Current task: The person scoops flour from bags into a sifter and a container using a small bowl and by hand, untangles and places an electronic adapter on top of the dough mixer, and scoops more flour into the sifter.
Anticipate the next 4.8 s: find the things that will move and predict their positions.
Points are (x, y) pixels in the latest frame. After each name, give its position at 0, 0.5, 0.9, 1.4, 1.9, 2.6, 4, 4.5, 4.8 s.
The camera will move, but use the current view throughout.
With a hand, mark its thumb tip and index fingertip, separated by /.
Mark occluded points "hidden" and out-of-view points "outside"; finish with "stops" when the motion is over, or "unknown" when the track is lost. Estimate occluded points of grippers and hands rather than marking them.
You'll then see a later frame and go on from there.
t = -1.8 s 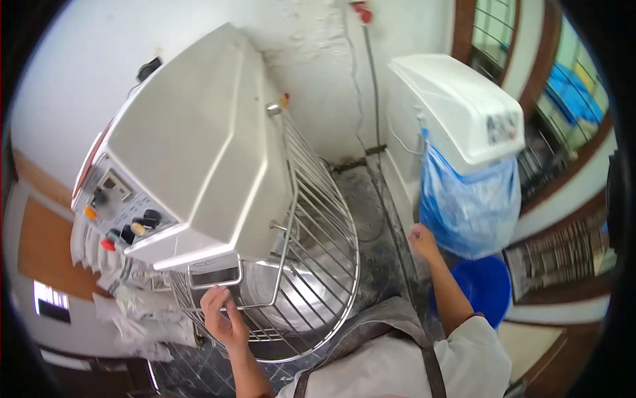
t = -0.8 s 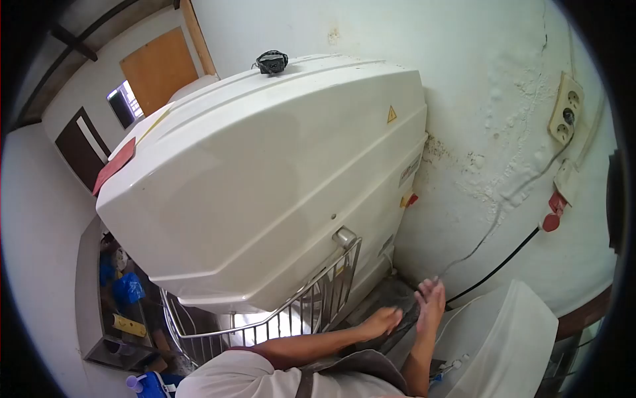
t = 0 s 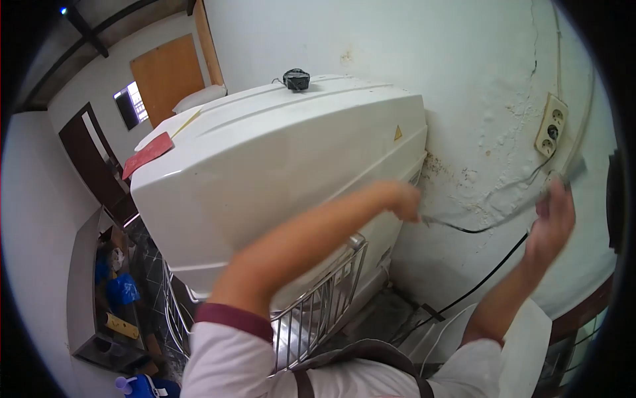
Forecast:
black electronic adapter: (296, 80) (296, 82) (306, 81) (311, 77) (311, 76) (318, 77) (109, 177) hidden hidden
thin black power cable: (477, 230) (517, 199) (516, 199) (516, 199) (515, 210) (513, 225) (277, 148) stops
left hand: (424, 211)/(408, 212) (282, 79)/(306, 73) (298, 85)/(315, 73) (303, 81)/(314, 72) (304, 80)/(314, 71) (308, 77)/(322, 70) (86, 334)/(85, 327) (106, 320)/(107, 316) (117, 299)/(118, 296)
right hand: (559, 188)/(554, 174) (351, 73)/(349, 77) (347, 70)/(347, 75) (362, 70)/(361, 75) (350, 74)/(353, 79) (356, 83)/(357, 85) (114, 202)/(114, 178) (174, 163)/(190, 154) (197, 153)/(206, 159)

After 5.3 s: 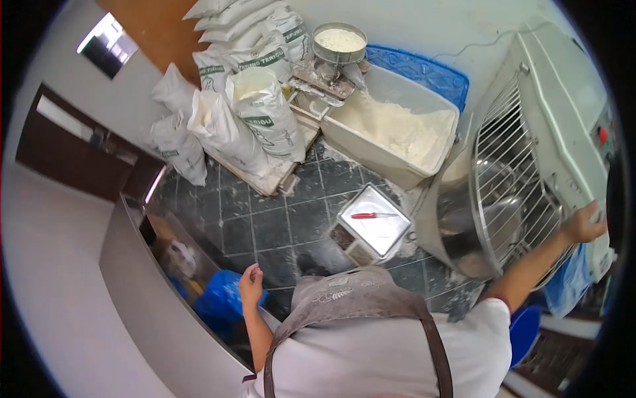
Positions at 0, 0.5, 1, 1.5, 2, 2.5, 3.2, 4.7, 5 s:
small green bowl: hidden (254, 99) (254, 99) (254, 99) (254, 99) (247, 101) (258, 88) (256, 119) (262, 119)
left hand: (259, 269)/(256, 263) (221, 190)/(221, 186) (241, 112)/(242, 116) (237, 95)/(243, 105) (239, 107)/(239, 112) (235, 99)/(234, 106) (233, 89)/(232, 92) (232, 98)/(233, 103) (233, 95)/(233, 99)
right hand: (598, 195)/(605, 198) (345, 240)/(348, 237) (354, 149)/(354, 152) (314, 109)/(317, 110) (273, 79)/(281, 79) (247, 90)/(244, 88) (252, 83)/(256, 76) (255, 111)/(257, 112) (255, 110)/(262, 115)

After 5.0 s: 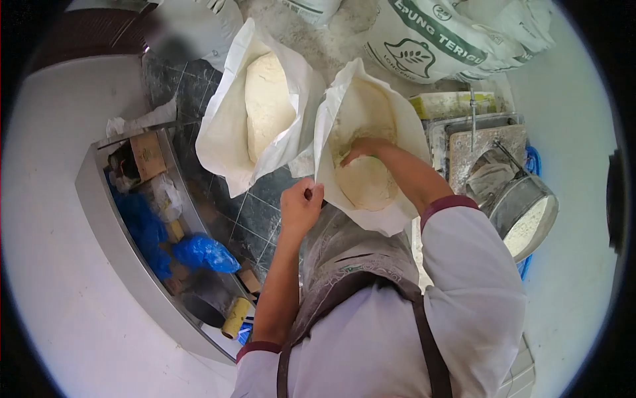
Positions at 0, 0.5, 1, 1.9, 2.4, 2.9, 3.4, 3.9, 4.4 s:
small green bowl: (346, 155) (350, 148) (362, 169) (376, 151) (371, 158) (370, 150) (383, 137) (485, 171) (542, 234)
open white flour sack: (370, 149) (369, 155) (369, 149) (366, 152) (363, 141) (359, 138) stops
left hand: (320, 181)/(315, 189) (315, 169)/(308, 178) (321, 138)/(309, 142) (331, 120)/(329, 93) (371, 61)/(371, 50) (334, 68)/(325, 50) (263, 177)/(261, 167) (272, 175)/(269, 163) (302, 190)/(298, 178)
right hand: (344, 165)/(350, 154) (343, 154)/(352, 143) (360, 130)/(372, 135) (407, 121)/(400, 122) (411, 124)/(403, 137) (413, 123)/(402, 138) (436, 140)/(416, 141) (529, 213)/(511, 191) (566, 261)/(565, 263)

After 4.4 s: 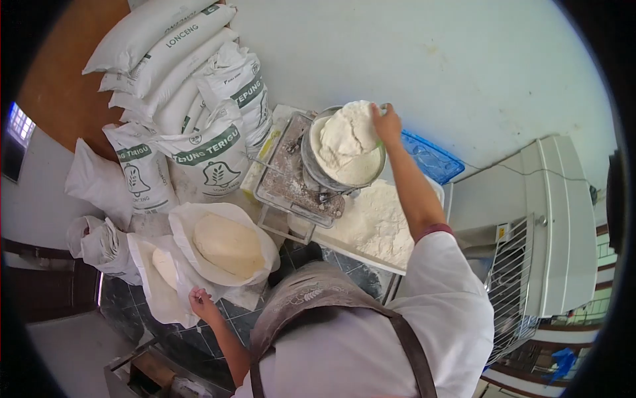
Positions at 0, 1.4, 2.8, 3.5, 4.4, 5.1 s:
small green bowl: (352, 131) (384, 130) (328, 254) (327, 253) (351, 244) (416, 167)
left hand: (202, 288)/(197, 285) (196, 270)/(192, 264) (320, 249)/(316, 247) (322, 248)/(316, 246) (349, 239)/(341, 236) (355, 200)/(354, 204)
right hand: (371, 106)/(382, 105) (400, 117)/(407, 115) (402, 273)/(400, 273) (378, 258)/(387, 260) (396, 222)/(397, 216) (422, 176)/(427, 157)

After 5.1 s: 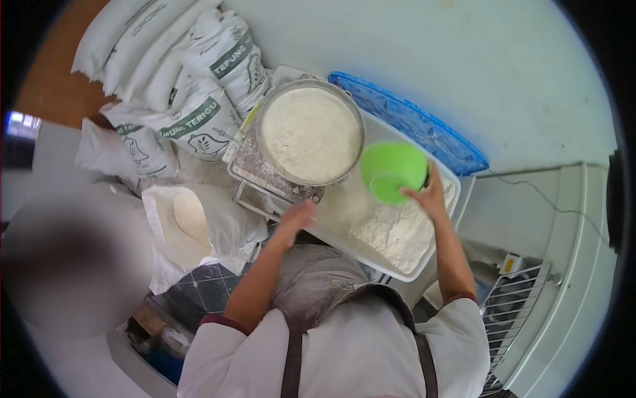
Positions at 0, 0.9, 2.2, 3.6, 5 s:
small green bowl: (394, 172) (289, 109) (291, 121) (339, 123) (158, 230)
open white flour sack: (211, 224) (211, 224) (211, 224) (211, 224) (194, 219)
left hand: (307, 200)/(312, 202) (277, 167)/(252, 148) (273, 166)/(255, 142) (275, 159)/(262, 143) (147, 253)/(157, 260)
right hand: (398, 188)/(415, 158) (299, 115)/(296, 84) (304, 124)/(291, 94) (359, 112)/(357, 120) (164, 239)/(154, 207)

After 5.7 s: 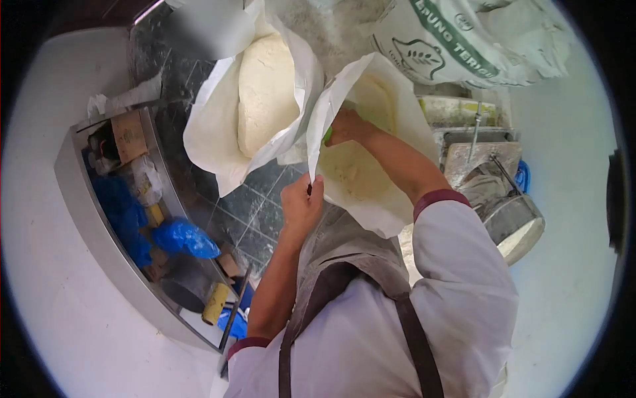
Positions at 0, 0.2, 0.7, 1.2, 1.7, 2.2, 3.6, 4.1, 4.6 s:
small green bowl: (329, 133) (325, 147) (337, 149) (351, 175) (368, 161) (384, 168) (536, 276) (534, 272) (525, 283)
left hand: (319, 174)/(316, 180) (313, 175)/(313, 180) (338, 208)/(330, 211) (331, 208)/(325, 211) (321, 202)/(313, 204) (293, 212)/(287, 216) (288, 220)/(288, 225) (286, 212)/(285, 217) (314, 224)/(312, 226)
right hand: (330, 139)/(323, 116) (331, 155)/(326, 139) (332, 156)/(340, 140) (342, 145)/(352, 137) (379, 123)/(383, 128) (425, 142)/(411, 148) (540, 274)/(549, 279) (542, 270)/(547, 276) (531, 286)/(539, 286)

